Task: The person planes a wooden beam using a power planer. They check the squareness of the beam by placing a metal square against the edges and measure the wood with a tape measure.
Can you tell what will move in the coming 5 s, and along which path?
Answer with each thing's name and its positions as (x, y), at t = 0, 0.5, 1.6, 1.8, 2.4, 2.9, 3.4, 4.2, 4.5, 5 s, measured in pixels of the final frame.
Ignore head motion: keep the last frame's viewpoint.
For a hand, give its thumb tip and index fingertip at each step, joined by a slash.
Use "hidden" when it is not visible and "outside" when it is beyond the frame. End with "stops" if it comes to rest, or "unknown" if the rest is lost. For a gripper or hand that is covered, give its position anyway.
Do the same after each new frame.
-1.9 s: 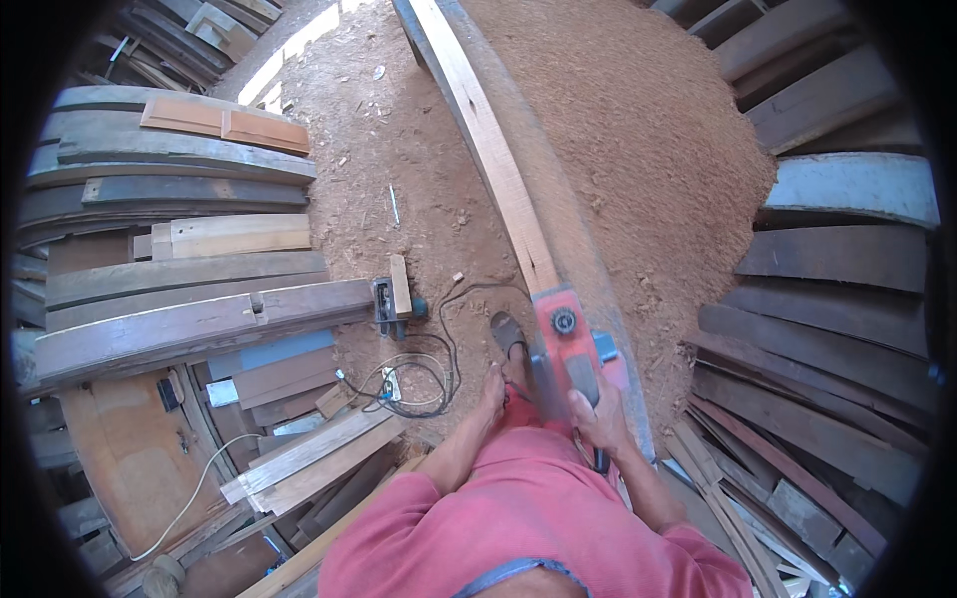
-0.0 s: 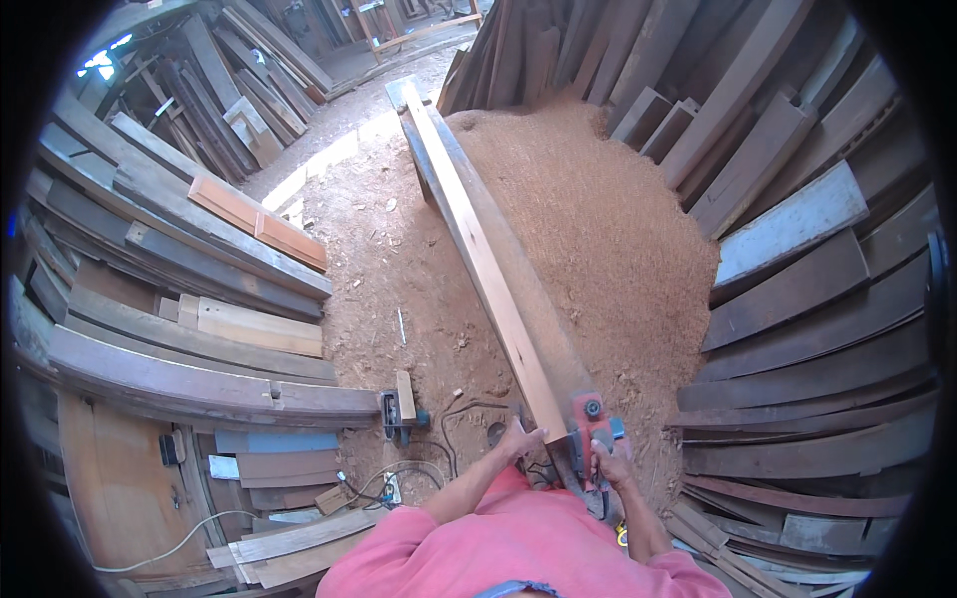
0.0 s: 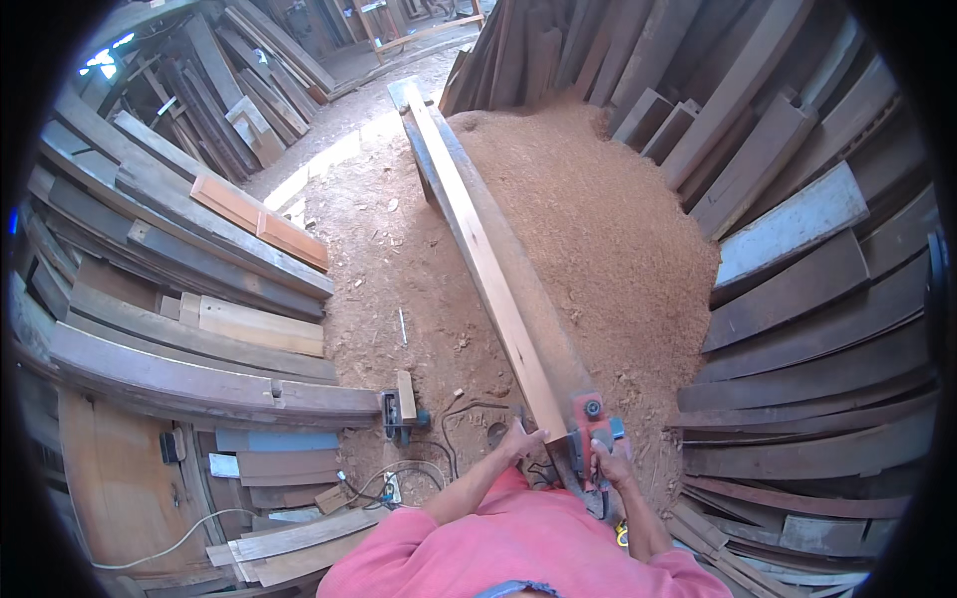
long pale wooden beam: (478, 251) (465, 238) (425, 197) (418, 167) (421, 164) (421, 177) (385, 221) (364, 221) (340, 207) (374, 209)
metal try square: (520, 419) (518, 417) (410, 315) (399, 330) (275, 261) (327, 149) (424, 156) (414, 151) (379, 118) (415, 119)
left hand: (546, 431)/(529, 424) (537, 424)/(531, 428) (433, 342)/(441, 314) (401, 344)/(398, 321) (262, 329)/(262, 326) (293, 233)/(293, 225) (371, 193)/(379, 189) (347, 201)/(355, 197) (332, 198)/(340, 194) (368, 156)/(370, 152)
right hand: (592, 442)/(593, 454) (540, 428)/(568, 400) (432, 347)/(523, 249) (386, 305)/(473, 187) (369, 309)/(463, 185) (364, 320)/(456, 198) (381, 409)/(450, 317) (325, 410)/(382, 321) (281, 372)/(318, 270) (368, 405)/(430, 328)

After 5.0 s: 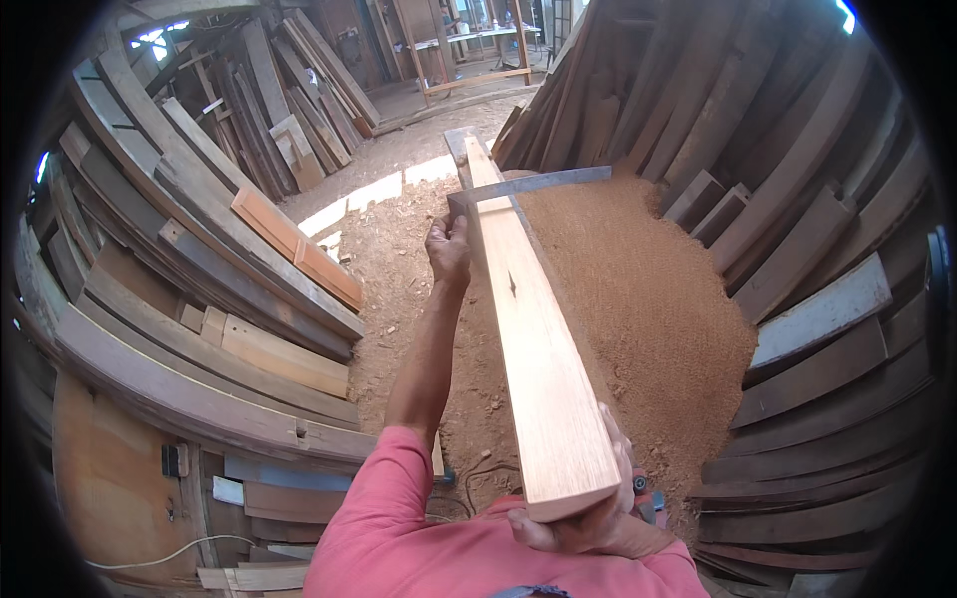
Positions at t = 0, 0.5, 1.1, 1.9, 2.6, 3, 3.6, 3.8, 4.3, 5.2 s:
red electric hand planer: (648, 499) (648, 499) (648, 499) (648, 499) (648, 499) (648, 499) (648, 499) (648, 499) (636, 512) (600, 486)
long pale wooden beam: (522, 299) (540, 318) (553, 301) (579, 231) (570, 244) (554, 311) (538, 310) (531, 311) (529, 300) (529, 300)
metal try square: (511, 187) (522, 192) (510, 186) (413, 330) (480, 354) (520, 422) (554, 449) (541, 460) (504, 477) (483, 458)
left hand: (459, 217)/(460, 213) (476, 211)/(481, 215) (473, 217)/(474, 217) (408, 347)/(423, 335) (504, 370)/(512, 328) (538, 420)/(558, 397) (575, 459)/(567, 463) (551, 465)/(545, 467) (519, 483)/(493, 473) (523, 539)/(518, 533)
right hand: (509, 497)/(610, 437) (529, 503)/(627, 438) (549, 505)/(656, 419) (591, 420)/(719, 318) (582, 460)/(695, 370) (566, 525)/(628, 457) (583, 504)/(608, 485) (585, 503)/(606, 484) (628, 528)/(637, 520) (605, 456)/(594, 464)

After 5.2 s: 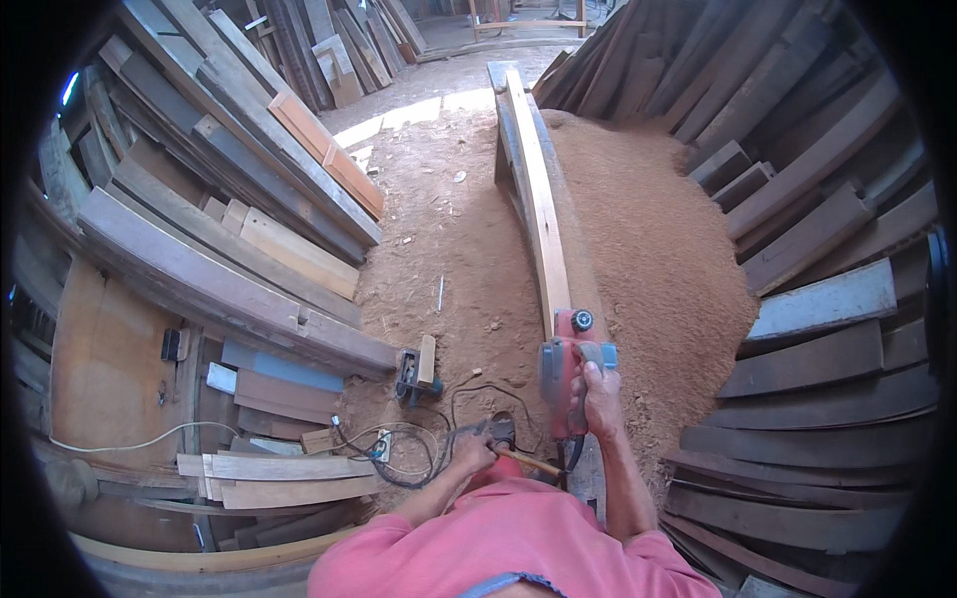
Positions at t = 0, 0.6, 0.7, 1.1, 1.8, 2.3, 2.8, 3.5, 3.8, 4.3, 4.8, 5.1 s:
red electric hand planer: (573, 371) (542, 242) (534, 207) (525, 148) (551, 198) (529, 129) (530, 158) (525, 129) (534, 158) (559, 247) (530, 141) (528, 127)
metal try square: (471, 361) (461, 348) (461, 327) hidden hidden hidden hidden hidden hidden hidden hidden (535, 287)
left hand: (494, 453)/(491, 447) (482, 366)/(477, 360) (489, 346)/(479, 339) (564, 368)/(542, 351) (563, 377)/(549, 365) (561, 307)/(538, 299) (546, 301)/(540, 297) (549, 304)/(539, 300) (551, 309)/(545, 304) (521, 357)/(530, 357) (545, 291)/(535, 292) (552, 297)/(537, 294)
right hand: (587, 364)/(575, 372) (554, 267)/(554, 286) (548, 230)/(547, 247) (532, 141)/(530, 151) (558, 243)/(556, 261) (533, 115)/(533, 134) (541, 198)/(542, 215) (527, 114)/(525, 124) (543, 170)/(541, 184) (560, 296)/(559, 311) (536, 141)/(537, 163) (529, 110)/(530, 121)

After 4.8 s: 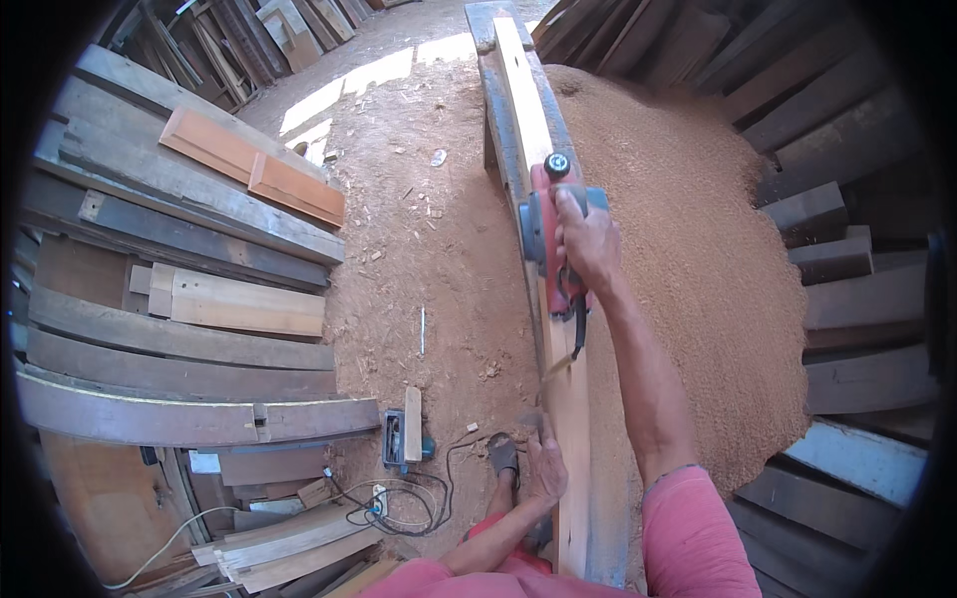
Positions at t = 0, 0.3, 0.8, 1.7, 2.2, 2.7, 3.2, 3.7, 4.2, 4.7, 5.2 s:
red electric hand planer: (558, 232) (542, 141) (563, 272) (569, 449) (587, 500) (584, 563) (568, 325) (576, 294) (571, 426) (565, 289) (581, 578)
left hand: (559, 437)/(544, 415) (567, 449)/(547, 424) (556, 429)/(551, 410) (481, 450)/(491, 460) (481, 468)/(485, 475) (511, 491)/(518, 499) (563, 474)/(549, 454) (563, 473)/(549, 451) (483, 478)/(494, 470) (466, 469)/(468, 458) (475, 486)/(479, 479)
right hand: (564, 191)/(561, 230) (545, 99)/(544, 117) (567, 225)/(562, 246) (568, 347)/(563, 367) (579, 389)/(572, 407) (578, 533)/(577, 530) (569, 240)/(565, 269) (570, 233)/(563, 253) (570, 350)/(565, 367) (564, 211)/(558, 232) (574, 562)/(575, 560)

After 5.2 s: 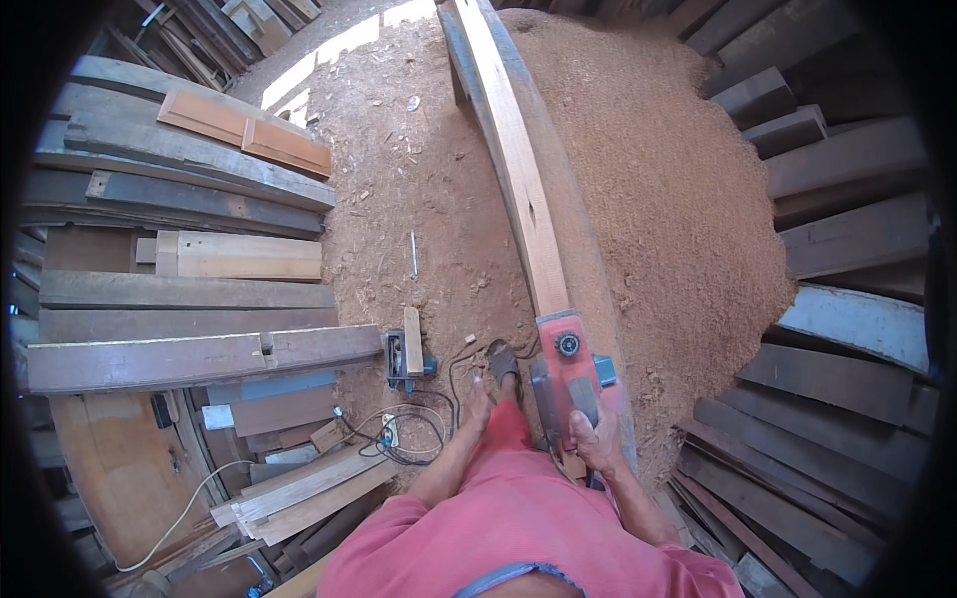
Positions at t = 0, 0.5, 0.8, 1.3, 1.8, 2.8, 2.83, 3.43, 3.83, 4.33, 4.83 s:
red electric hand planer: (571, 389) (510, 198) (541, 217) (660, 471) (624, 509) (610, 528) stops
long pale wooden beam: (522, 179) (522, 179) (522, 179) (522, 179) (551, 263) (482, 220) (485, 219) (544, 554) (594, 390) (601, 356) (546, 447)
metal try square: hidden hidden (474, 328) hidden hidden (537, 393) (540, 393) (515, 462) (485, 410) (270, 323) (290, 169)
left hand: (473, 378)/(478, 376) (462, 360)/(469, 354) (474, 332)/(477, 327) (549, 340)/(539, 326) (560, 411)/(540, 383) (558, 394)/(556, 407) (558, 393)/(557, 404) (539, 484)/(534, 460) (523, 454)/(512, 431) (255, 381)/(258, 370) (258, 336)/(255, 314)
right hand: (571, 406)/(573, 413) (529, 178)/(532, 207) (579, 196)/(566, 203) (642, 437)/(647, 434) (611, 476)/(613, 472) (561, 441)/(595, 416) (561, 440)/(594, 417) outside/(704, 547) unknown

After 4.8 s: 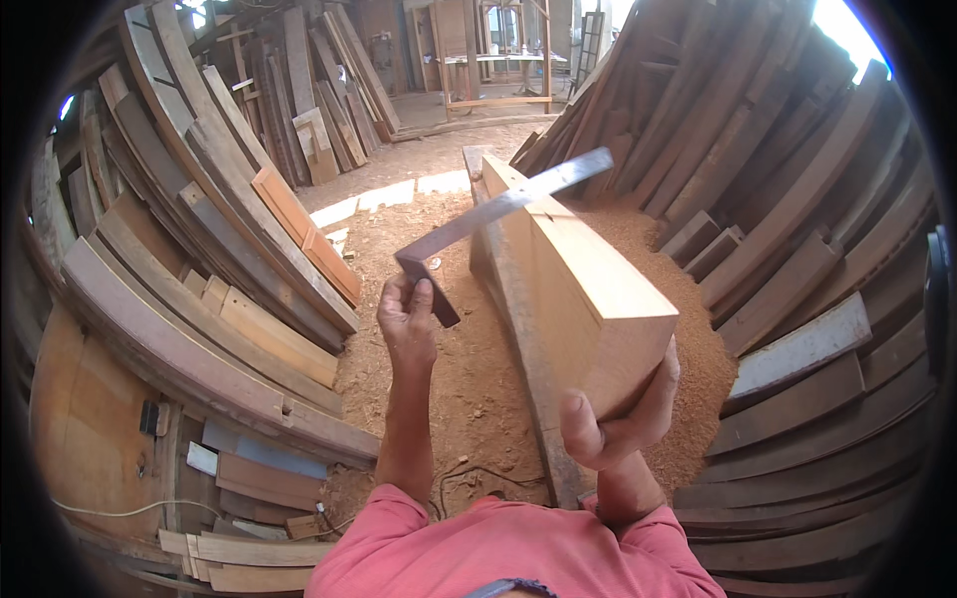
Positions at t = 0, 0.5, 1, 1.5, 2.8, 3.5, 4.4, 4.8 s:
long pale wooden beam: (561, 262) (552, 276) (546, 281) (542, 280) (550, 290) (563, 289) (529, 346) (534, 326)
metal try square: (481, 215) (567, 226) (566, 232) (551, 212) (576, 247) (446, 211) (555, 457) (454, 443)
left hand: (425, 280)/(424, 273) (512, 249)/(516, 246) (508, 253)/(511, 250) (499, 229)/(502, 228) (510, 278)/(512, 277) (399, 278)/(402, 276) (524, 476)/(541, 480) (461, 461)/(469, 467)
right hand: (565, 395)/(667, 318) (536, 445)/(641, 350) (531, 450)/(630, 365) (528, 459)/(625, 379) (526, 446)/(628, 358) (562, 446)/(652, 370) (532, 519)/(569, 488) (554, 513)/(581, 497)

